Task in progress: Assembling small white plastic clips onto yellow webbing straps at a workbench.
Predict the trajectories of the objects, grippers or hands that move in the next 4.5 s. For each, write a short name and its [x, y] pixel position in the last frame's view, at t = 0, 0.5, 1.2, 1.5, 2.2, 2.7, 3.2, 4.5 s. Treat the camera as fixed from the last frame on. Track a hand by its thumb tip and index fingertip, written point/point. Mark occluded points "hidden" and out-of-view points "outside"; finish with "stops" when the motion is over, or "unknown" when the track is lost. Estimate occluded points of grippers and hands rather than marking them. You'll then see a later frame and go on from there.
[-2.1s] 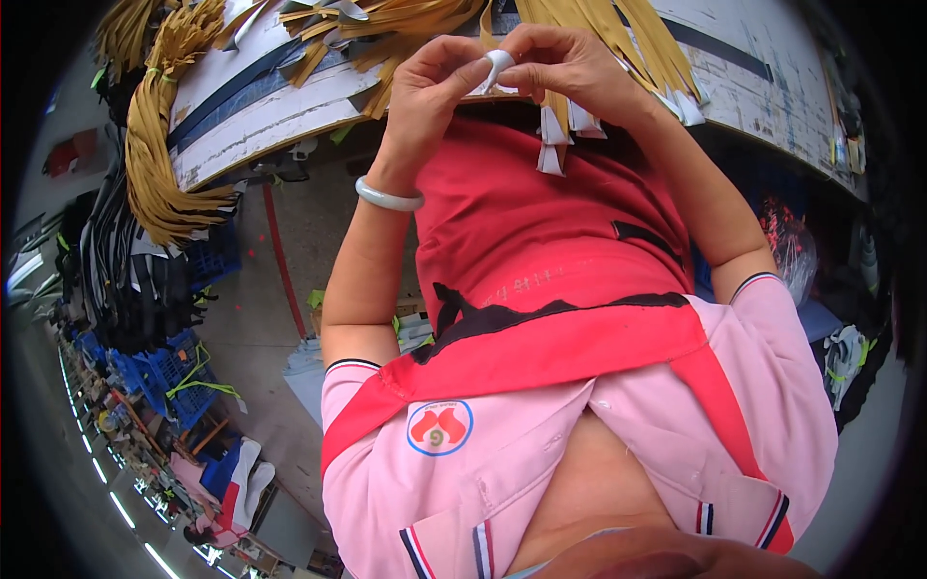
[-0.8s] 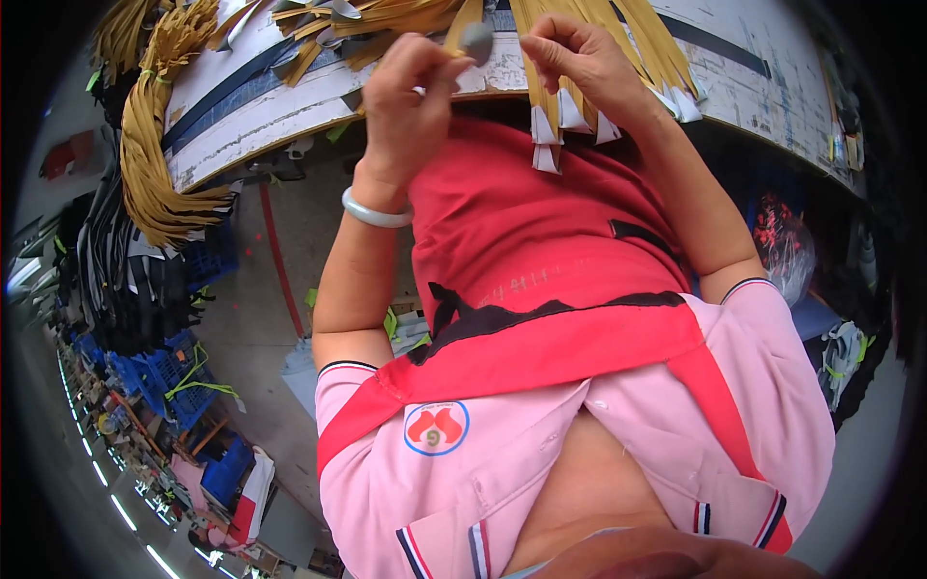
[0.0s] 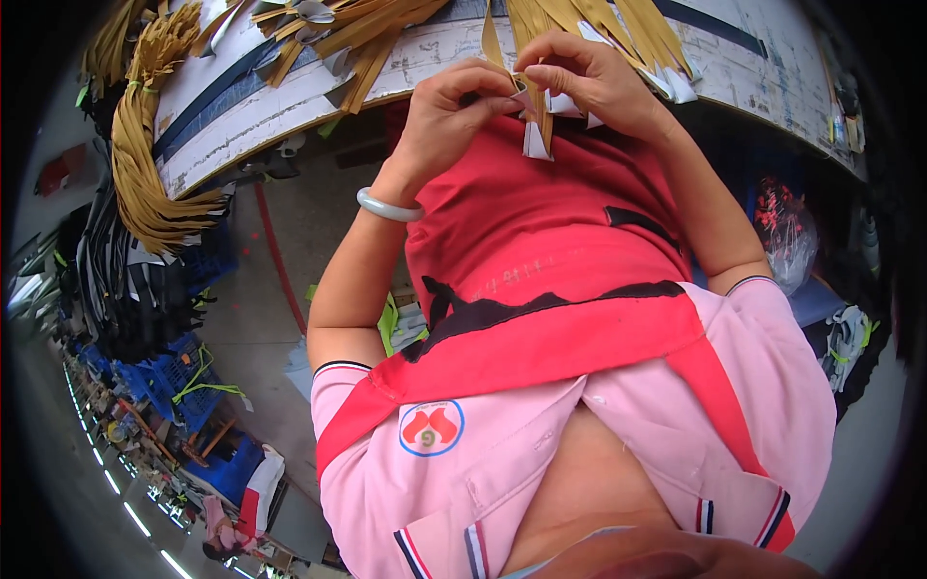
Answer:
yellow webbing strap with white tip: [494, 51] [481, 30] [474, 20] [466, 10] [456, 15] hidden hidden hidden
yellow webbing strap with white tip: [540, 123] [540, 123] [540, 123] [540, 123] [540, 123] [540, 123] [505, 69] [478, 49]
left hand: [512, 106]/[515, 97] [487, 75]/[487, 68] [478, 75]/[473, 67] [466, 45]/[457, 48] [486, 67]/[469, 71] [485, 126]/[498, 111] [510, 121]/[513, 114] [476, 80]/[470, 80]
right hand: [533, 71]/[527, 71] [504, 72]/[505, 65] [493, 66]/[499, 64] [482, 34]/[489, 34] [489, 29]/[491, 38] [537, 46]/[542, 58] [525, 89]/[520, 92] [488, 78]/[505, 74]

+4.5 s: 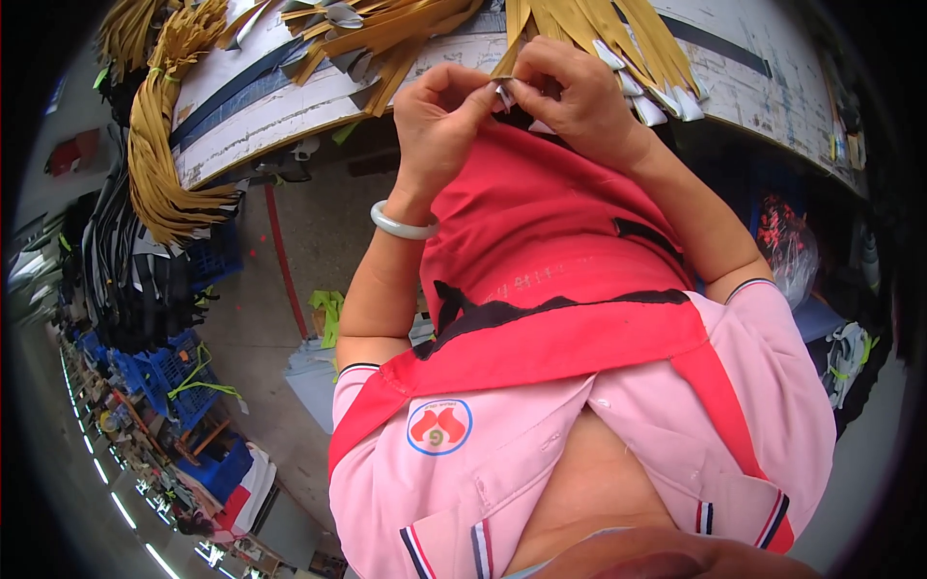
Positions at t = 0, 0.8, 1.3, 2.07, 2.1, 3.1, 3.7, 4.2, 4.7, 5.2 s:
yellow webbing strap with white tip: hidden hidden hidden [544, 44] [542, 39] outside outside outside outside outside
left hand: [500, 90]/[494, 89] [502, 101]/[491, 105] [450, 106]/[449, 98] [567, 99]/[572, 92] [569, 95]/[574, 85] [521, 30]/[517, 27] [504, 22]/[505, 17] [521, 43]/[521, 39] [493, 43]/[492, 35] [499, 25]/[494, 25]
right hand: [512, 88]/[528, 86] [525, 67]/[532, 81] [595, 65]/[602, 73] [608, 70]/[607, 62] [606, 70]/[606, 61] [532, 37]/[527, 34] [515, 29]/[526, 28] outside [505, 23]/[512, 30] outside/[539, 4]

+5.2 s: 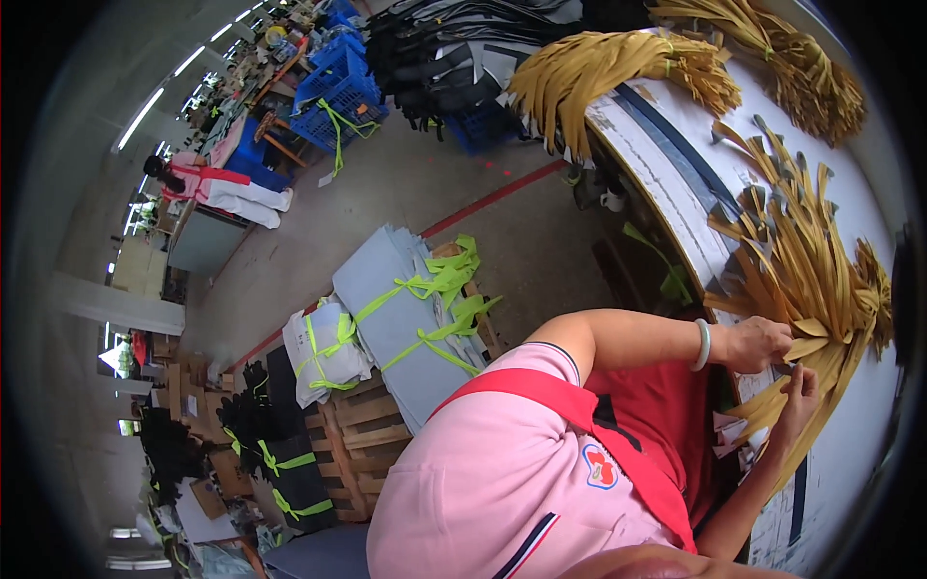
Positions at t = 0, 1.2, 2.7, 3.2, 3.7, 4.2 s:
left hand: [776, 357]/[775, 353] [689, 399]/[696, 389] [696, 383]/[702, 377] [697, 375]/[700, 367] [693, 382]/[698, 376] [701, 386]/[703, 384]
right hand: [799, 365]/[793, 372] [682, 385]/[685, 387] [691, 354]/[691, 362] [685, 347]/[684, 349] [686, 356]/[688, 359] [693, 365]/[693, 371]

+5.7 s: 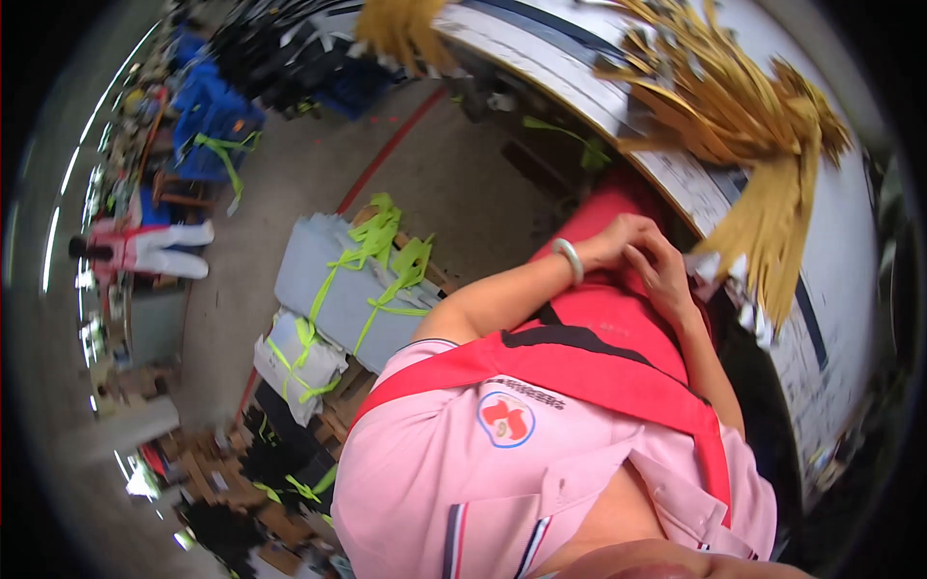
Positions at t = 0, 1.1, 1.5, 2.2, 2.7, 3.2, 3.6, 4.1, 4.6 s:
yellow webbing strap with white tip: hidden hidden hidden [776, 265] [781, 220] [778, 197] [776, 187] [775, 186] [767, 181]
left hand: [648, 253]/[657, 245] [646, 261]/[650, 260] [643, 264]/[648, 261] [743, 295]/[749, 290] [757, 271]/[755, 264] [755, 243]/[752, 235] [758, 223]/[753, 214] [754, 228]/[752, 218] [747, 212]/[742, 210]
right hand: [630, 250]/[631, 244] [773, 306]/[774, 304] [763, 324]/[762, 327] [774, 311]/[776, 317] [767, 263]/[770, 272] [765, 227]/[767, 237] [767, 217]/[763, 216] [762, 218]/[760, 221] [758, 215]/[759, 215]

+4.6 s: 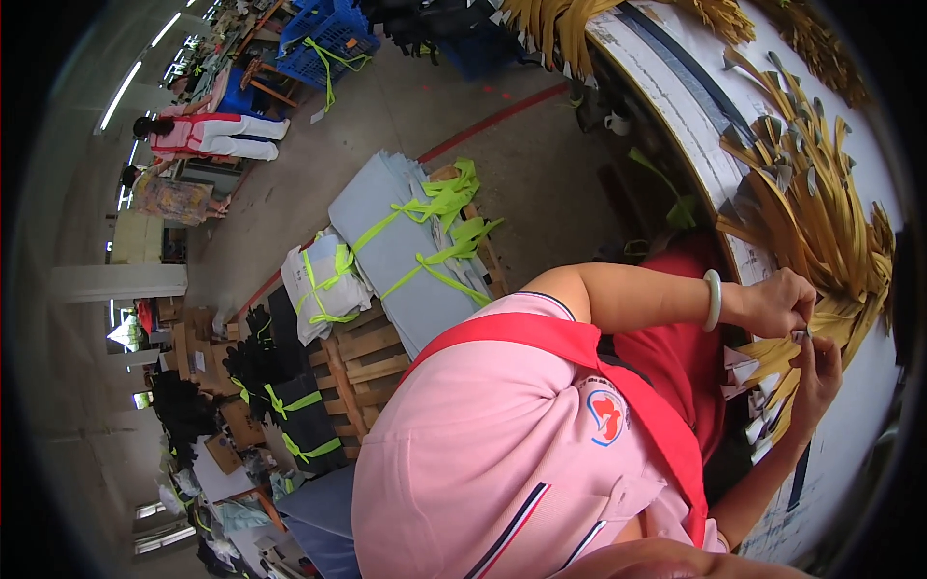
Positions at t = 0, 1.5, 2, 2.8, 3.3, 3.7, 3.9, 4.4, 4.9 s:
yellow webbing strap with white tip: [829, 316] [786, 291] [787, 301] hidden hidden hidden hidden hidden hidden
yellow webbing strap with white tip: hidden hidden hidden hidden [794, 388] [825, 356] [829, 338] [838, 331] [841, 321]
left hand: [801, 335]/[797, 330] [749, 286]/[744, 292] [760, 309]/[747, 320] [728, 144]/[740, 155] [758, 353]/[760, 354] [789, 391]/[794, 385] [795, 375]/[799, 367] [801, 364]/[807, 355] [811, 317]/[812, 313]
right hand: [808, 341]/[808, 342] [743, 318]/[744, 318] [757, 330]/[759, 332] [797, 425]/[795, 423] [763, 415]/[770, 416] [797, 394]/[797, 395] [801, 379]/[802, 377] [808, 370]/[809, 372] [815, 334]/[816, 342]

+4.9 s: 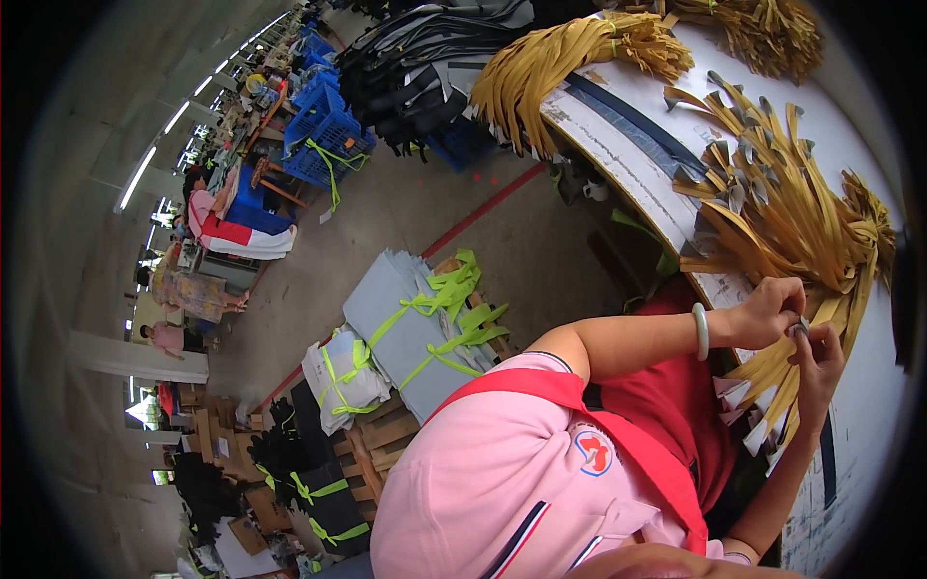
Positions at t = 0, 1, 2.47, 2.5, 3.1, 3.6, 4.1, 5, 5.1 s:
yellow webbing strap with white tip: hidden hidden [781, 392] [781, 392] [779, 396] [794, 364] [794, 352] [753, 348] [765, 355]
left hand: [793, 317]/[793, 313] [780, 350]/[778, 340] [733, 321]/[737, 321] [733, 327]/[737, 328] [745, 420]/[761, 421] [762, 381]/[769, 381] [749, 385]/[754, 383] [711, 362]/[712, 345] [718, 364]/[722, 353]
right hand: [802, 332]/[806, 339] [798, 341]/[792, 347] [780, 443]/[785, 438] [777, 444]/[783, 438] [749, 447]/[753, 449] [783, 388]/[781, 379] [754, 387]/[755, 382] [745, 387]/[747, 381] [737, 377]/[741, 370]

